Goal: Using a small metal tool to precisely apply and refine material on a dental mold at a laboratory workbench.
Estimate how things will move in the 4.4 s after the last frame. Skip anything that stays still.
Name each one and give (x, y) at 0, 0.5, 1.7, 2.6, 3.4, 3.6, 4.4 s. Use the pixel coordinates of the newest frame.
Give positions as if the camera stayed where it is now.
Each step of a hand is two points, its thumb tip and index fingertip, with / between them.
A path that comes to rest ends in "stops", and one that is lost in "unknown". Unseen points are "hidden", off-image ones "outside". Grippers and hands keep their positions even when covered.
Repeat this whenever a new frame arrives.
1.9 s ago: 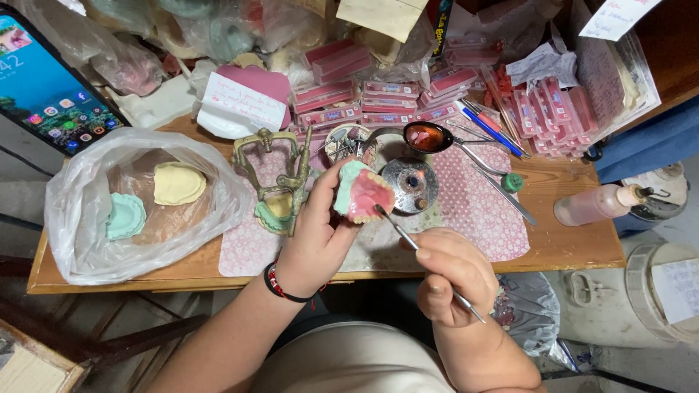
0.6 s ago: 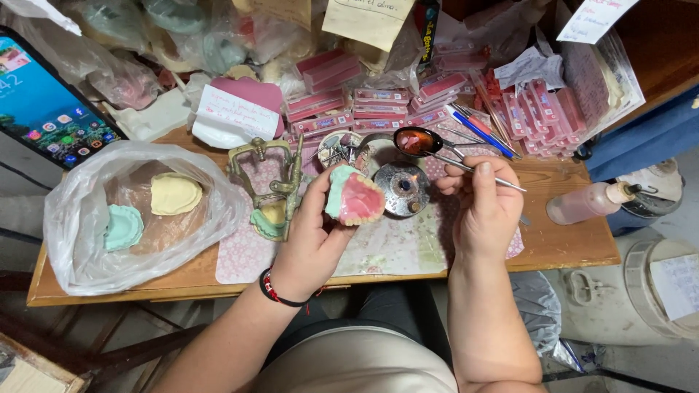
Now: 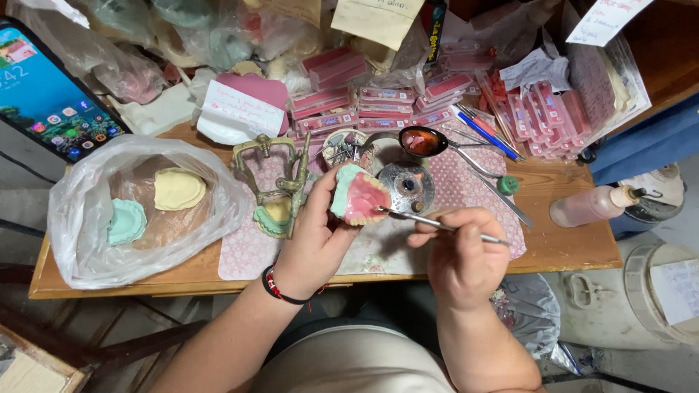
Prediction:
thin metal wax spatula: (443, 225) (431, 239) (417, 247) (422, 243) (440, 247) (441, 248) (467, 199)
right hand: (474, 226)/(446, 223) (451, 245)/(427, 236) (425, 261)/(405, 242) (434, 254)/(415, 238) (453, 255)/(433, 243) (455, 256)/(434, 244) (483, 190)/(464, 191)

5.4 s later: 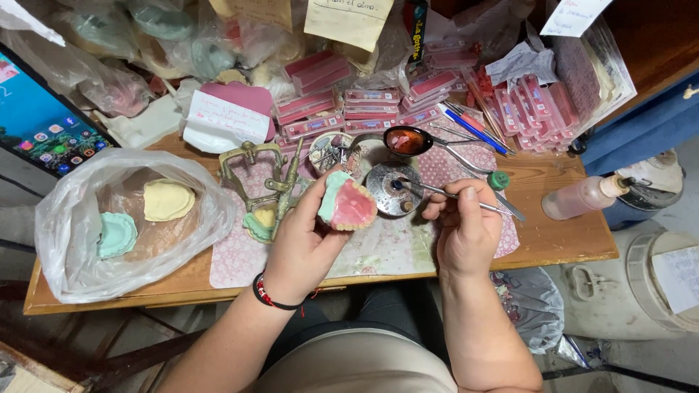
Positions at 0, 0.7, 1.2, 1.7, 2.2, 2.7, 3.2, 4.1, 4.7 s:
thin metal wax spatula: (455, 196) (454, 196) (454, 196) (456, 197) (451, 224) (429, 251) (431, 248) (434, 241) (474, 169)
left hand: (350, 227)/(336, 169) (352, 228)/(338, 168) (351, 227)/(339, 169) (351, 226)/(338, 168) (346, 230)/(336, 169) (345, 230)/(337, 169) (349, 229)/(340, 167) (358, 227)/(342, 170) (362, 237)/(346, 177)
right hand: (471, 188)/(453, 189) (470, 189)/(452, 190) (471, 189)/(452, 190) (472, 189)/(454, 191) (477, 224)/(453, 217) (443, 258)/(417, 248) (441, 253)/(418, 244) (445, 247)/(422, 238) (484, 165)/(470, 161)

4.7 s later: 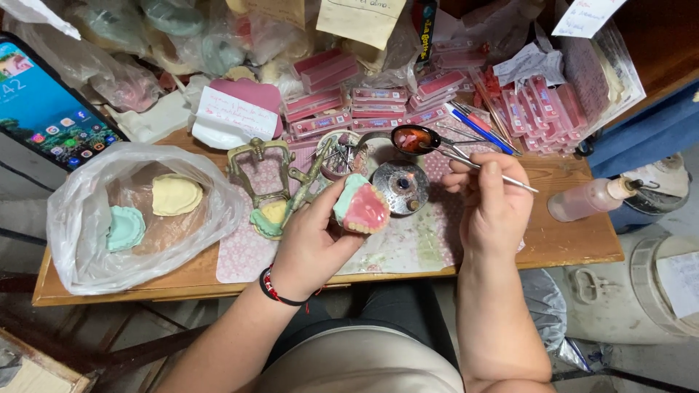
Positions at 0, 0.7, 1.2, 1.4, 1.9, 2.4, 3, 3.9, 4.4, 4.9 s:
thin metal wax spatula: (483, 169) (454, 211) (426, 234) (428, 234) (438, 238) (440, 245) (439, 255) (472, 204) (423, 242) (432, 250)
left hand: (369, 234)/(355, 175) (363, 234)/(356, 178) (369, 235)/(364, 178) (370, 235)/(363, 179) (370, 234)/(364, 177) (369, 233)/(363, 177) (365, 234)/(362, 176) (356, 232)/(353, 176) stops
right hand: (493, 165)/(478, 161) (473, 208)/(450, 204) (440, 237)/(421, 231) (440, 239)/(422, 232) (447, 242)/(430, 234) (443, 251)/(427, 243) (443, 259)/(426, 250) (487, 202)/(463, 194) (433, 250)/(415, 240) (442, 256)/(422, 248)

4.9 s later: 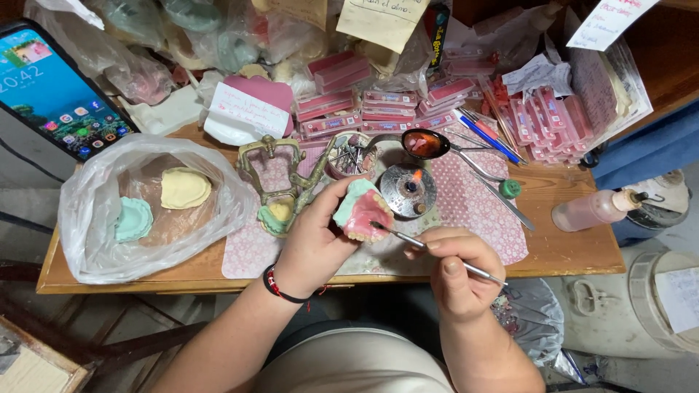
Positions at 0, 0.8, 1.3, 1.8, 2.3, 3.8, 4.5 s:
pink wax denture on green cast with articulator arm: (363, 212) (364, 210) (364, 210) (364, 209) (358, 215) (371, 222) (374, 222)
thin metal wax spatula: (439, 253) (432, 274) (438, 271) (445, 263) (462, 206) (456, 217) (448, 227)
left hand: (359, 234)/(361, 177) (360, 232)/(363, 180) (367, 232)/(361, 181) (361, 233)/(361, 177) (365, 240)/(357, 183) (369, 239)/(367, 201) (372, 240)/(371, 202)
right hand: (448, 260)/(428, 251) (438, 290)/(419, 267) (445, 283)/(427, 263) (460, 285)/(434, 261) (474, 199)/(457, 200) (489, 213)/(461, 214) (467, 231)/(441, 228)

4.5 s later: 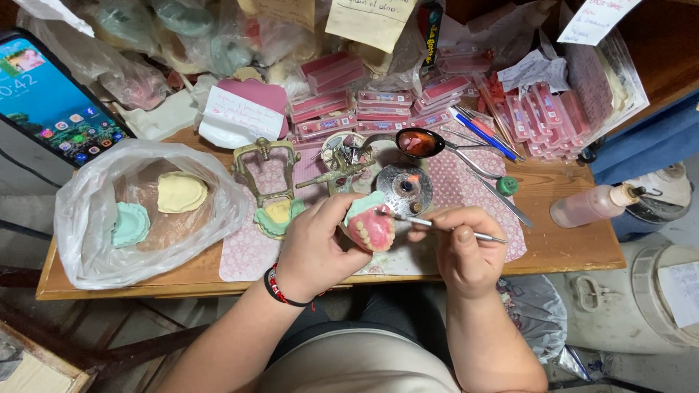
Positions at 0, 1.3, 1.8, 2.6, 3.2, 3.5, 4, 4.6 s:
thin metal wax spatula: (443, 226) (464, 194) (466, 198) (465, 197) (452, 229) (452, 229) (453, 234) (443, 234)
right hand: (462, 229)/(437, 226) (478, 187)/(460, 187) (482, 188)/(463, 189) (482, 189)/(464, 190) (466, 227)/(445, 225) (466, 230)/(445, 227) (466, 236)/(442, 232) (451, 241)/(429, 233)

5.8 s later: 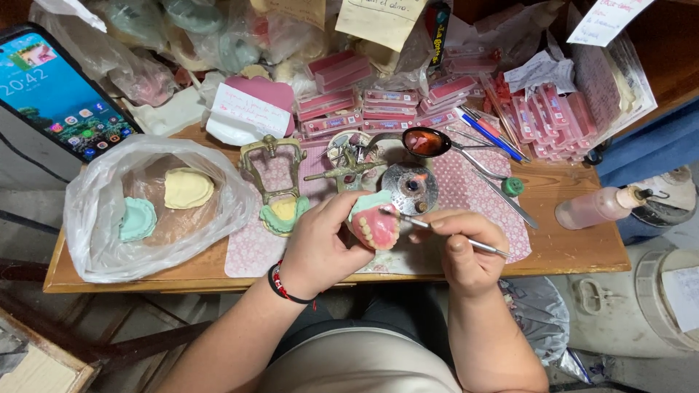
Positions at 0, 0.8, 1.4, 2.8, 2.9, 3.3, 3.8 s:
pink wax denture on green cast with articulator arm: (374, 221) (374, 221) (374, 220) (377, 211) (373, 214) (361, 214) (361, 210)
thin metal wax spatula: (446, 233) (449, 237) (446, 247) (467, 198) (468, 198) (495, 182) (506, 189)
left hand: (367, 239)/(374, 199) (365, 239)/(374, 199) (366, 239)/(374, 198) (366, 236)/(363, 188) (365, 240)/(364, 186) (365, 236)/(353, 188) (362, 229)/(344, 194)
right hand: (454, 242)/(432, 230) (458, 247)/(435, 236) (454, 256)/(433, 242) (480, 189)/(461, 190) (482, 191)/(463, 191) (500, 177)/(490, 171) (518, 197)/(501, 189)

